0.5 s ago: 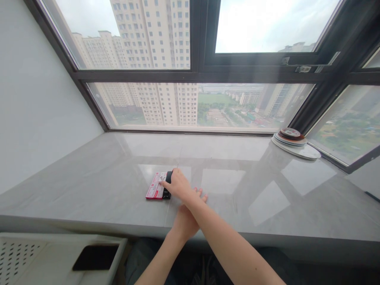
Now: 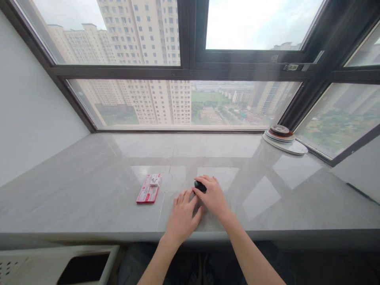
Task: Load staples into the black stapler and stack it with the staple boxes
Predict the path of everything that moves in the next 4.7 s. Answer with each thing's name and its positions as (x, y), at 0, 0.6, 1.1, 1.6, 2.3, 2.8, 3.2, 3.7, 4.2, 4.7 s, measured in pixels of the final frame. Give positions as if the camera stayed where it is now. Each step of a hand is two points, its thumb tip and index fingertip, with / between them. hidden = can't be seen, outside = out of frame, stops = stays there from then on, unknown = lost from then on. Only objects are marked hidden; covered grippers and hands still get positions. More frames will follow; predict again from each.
black stapler: (201, 187) (213, 183) (213, 184) (213, 184) (213, 184) (213, 184) (215, 188) (215, 191) (217, 192) (202, 191)
pink staple box: (152, 195) (152, 195) (181, 207) (209, 203) stops
silver strip of staples: hidden hidden hidden hidden (212, 202) (210, 205) (205, 192) (202, 194) hidden hidden
left hand: (199, 206)/(202, 196) (196, 201)/(196, 189) (181, 211)/(183, 203) (202, 211)/(203, 196) (202, 210)/(201, 193) (197, 197)/(198, 194) (198, 197)/(197, 190) (198, 200)/(197, 193) stops
right hand: (198, 187)/(194, 179) (237, 177)/(231, 176) (216, 208)/(214, 208) (220, 199)/(224, 203) (219, 200)/(217, 201) (213, 209)/(211, 203) (209, 194)/(208, 192) (207, 194)/(206, 190) (228, 197)/(225, 197) (207, 193)/(205, 189)

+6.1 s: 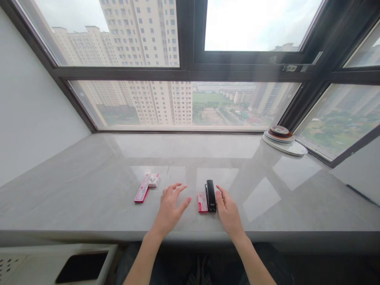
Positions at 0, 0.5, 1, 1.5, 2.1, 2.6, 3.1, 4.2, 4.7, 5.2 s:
black stapler: (211, 196) (211, 195) (210, 197) (210, 197) (210, 197) (212, 197) (211, 197) (215, 196) (253, 188) (281, 184)
pink staple box: (202, 203) (202, 203) (202, 203) (202, 203) (202, 203) (202, 203) (202, 203) (211, 210) (249, 201) (275, 194)
pink staple box: (141, 194) (169, 203) (203, 203) (204, 205) (204, 205) (204, 205) (204, 205) (209, 208) (248, 199) (275, 191)
pink staple box: (147, 180) (147, 180) (147, 180) (148, 179) (181, 203) (204, 201) (203, 200) (207, 199) (246, 192) (275, 186)
small white box: (154, 180) (154, 180) (154, 180) (154, 180) (154, 180) (154, 180) (161, 181) (204, 185) (240, 178) (265, 175)
left hand: (186, 200)/(183, 186) (172, 210)/(169, 194) (206, 214)/(209, 196) (157, 179)/(155, 166) (183, 212)/(181, 195) (212, 217)/(207, 193) (162, 175)/(162, 177) (204, 185)/(203, 184) (240, 178)/(229, 173) (262, 175)/(248, 170)
right hand: (219, 193)/(216, 187) (221, 192)/(216, 190) (214, 197)/(210, 195) (226, 192)/(216, 192) (212, 197)/(211, 194) (213, 198)/(212, 193) (209, 214)/(215, 190) (211, 214)/(209, 196) (250, 205)/(247, 196) unknown

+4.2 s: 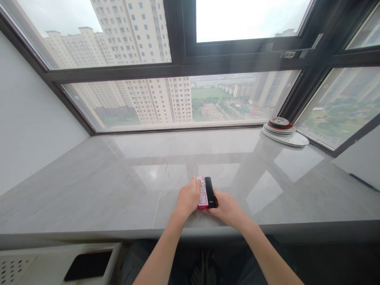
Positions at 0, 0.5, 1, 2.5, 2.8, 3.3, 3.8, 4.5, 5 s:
black stapler: (211, 192) (249, 183) (278, 177) (274, 178) (274, 178) (274, 178) (274, 178) (274, 178) (221, 182)
pink staple box: (203, 207) (244, 197) (271, 188) (266, 188) (266, 188) (266, 188) (266, 188) (267, 188) (216, 194)
pink staple box: (203, 205) (244, 194) (272, 185) (267, 185) (267, 185) (267, 185) (267, 185) (267, 185) (215, 191)
pink staple box: (203, 196) (243, 187) (272, 180) (269, 181) (269, 181) (269, 181) (269, 181) (269, 181) (215, 186)
small white box: (200, 182) (237, 174) (263, 169) (257, 170) (257, 170) (257, 170) (257, 170) (257, 170) (210, 175)
left hand: (200, 182)/(199, 181) (237, 174)/(227, 169) (259, 170)/(246, 165) (188, 198)/(189, 184) unknown
right hand: (208, 210)/(205, 193) (247, 200)/(244, 191) unknown

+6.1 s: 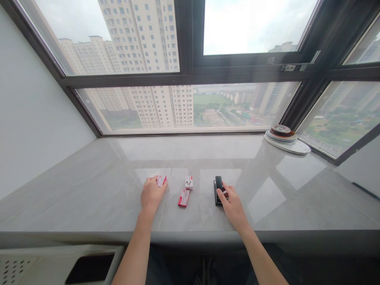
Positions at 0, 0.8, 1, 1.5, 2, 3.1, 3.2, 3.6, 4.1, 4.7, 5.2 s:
black stapler: (219, 191) (217, 196) (220, 197) (202, 194) (213, 191) (216, 190) (214, 191) (215, 192) (213, 192) (215, 192) (203, 190)
pink staple box: (184, 198) (184, 198) (185, 197) (200, 209) (200, 209) (199, 208) (197, 208) (195, 208) (202, 207) (206, 206) (206, 206)
left hand: (165, 181)/(159, 177) (192, 196)/(189, 187) (190, 198)/(184, 189) (205, 216)/(205, 199) (197, 214)/(198, 197) (197, 214)/(198, 202) (196, 214)/(198, 202) (193, 214)/(196, 204) (192, 213)/(194, 204) (197, 203)/(200, 201) (198, 201)/(200, 200)
right hand: (221, 191)/(221, 182) (217, 199)/(218, 187) (222, 201)/(220, 189) (199, 196)/(198, 186) (237, 181)/(231, 181) (201, 195)/(202, 194) (199, 194)/(200, 194) (194, 194)/(193, 195) (210, 205)/(209, 207) (228, 203)/(232, 204) (204, 189)/(206, 185)

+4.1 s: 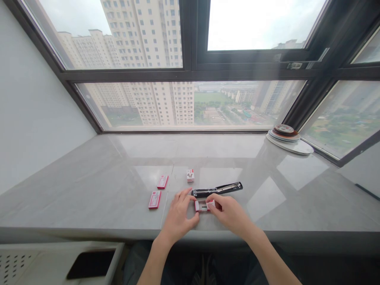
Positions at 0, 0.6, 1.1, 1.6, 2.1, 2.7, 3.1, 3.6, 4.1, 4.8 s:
black stapler: (216, 191) (218, 191) (206, 188) (205, 189) (206, 188) (213, 192) (187, 194) (162, 185) stops
pink staple box: (205, 206) (210, 205) (210, 205) (207, 207) (163, 195) hidden hidden hidden hidden (155, 192)
small white box: (191, 176) (191, 176) (191, 176) (191, 176) (191, 176) (191, 174) (179, 182) (156, 177) (157, 179) (159, 178)
left hand: (195, 211)/(197, 203) (201, 201)/(203, 200) (201, 200)/(203, 199) (208, 209)/(207, 205) (168, 194)/(164, 185) (196, 184)/(194, 172) (180, 194)/(183, 182) (157, 185)/(161, 175) (152, 184)/(156, 176) (205, 204)/(203, 188)
right hand: (214, 204)/(212, 206) (232, 202)/(235, 203) (208, 188)/(210, 184) (204, 191)/(206, 187) (207, 189)/(208, 186) (211, 185)/(210, 187) (190, 193)/(188, 187) (163, 183)/(163, 182) (174, 185)/(175, 177) (215, 202)/(217, 187)

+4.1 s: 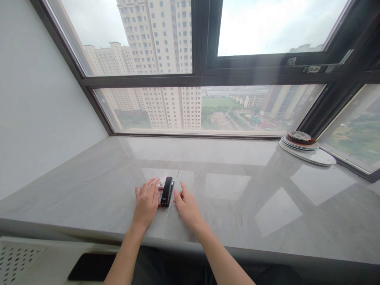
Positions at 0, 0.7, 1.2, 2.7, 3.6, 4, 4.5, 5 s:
black stapler: (167, 192) (167, 192) (167, 192) (180, 183) (224, 193) stops
pink staple box: hidden (159, 198) (159, 198) (159, 198) (159, 198) (167, 201) (218, 214) (215, 214)
left hand: (156, 189)/(161, 180) (211, 215)/(210, 197) (211, 215)/(210, 197) (203, 224)/(210, 221) (207, 211)/(205, 194) (172, 208)/(172, 197) (212, 220)/(216, 201) (210, 220)/(213, 202)
right hand: (178, 191)/(180, 183) (222, 213)/(224, 197) (222, 213)/(224, 196) (183, 189)/(179, 178) (250, 187)/(242, 185) (241, 213)/(237, 207) (225, 209)/(230, 220) (220, 212)/(218, 214)

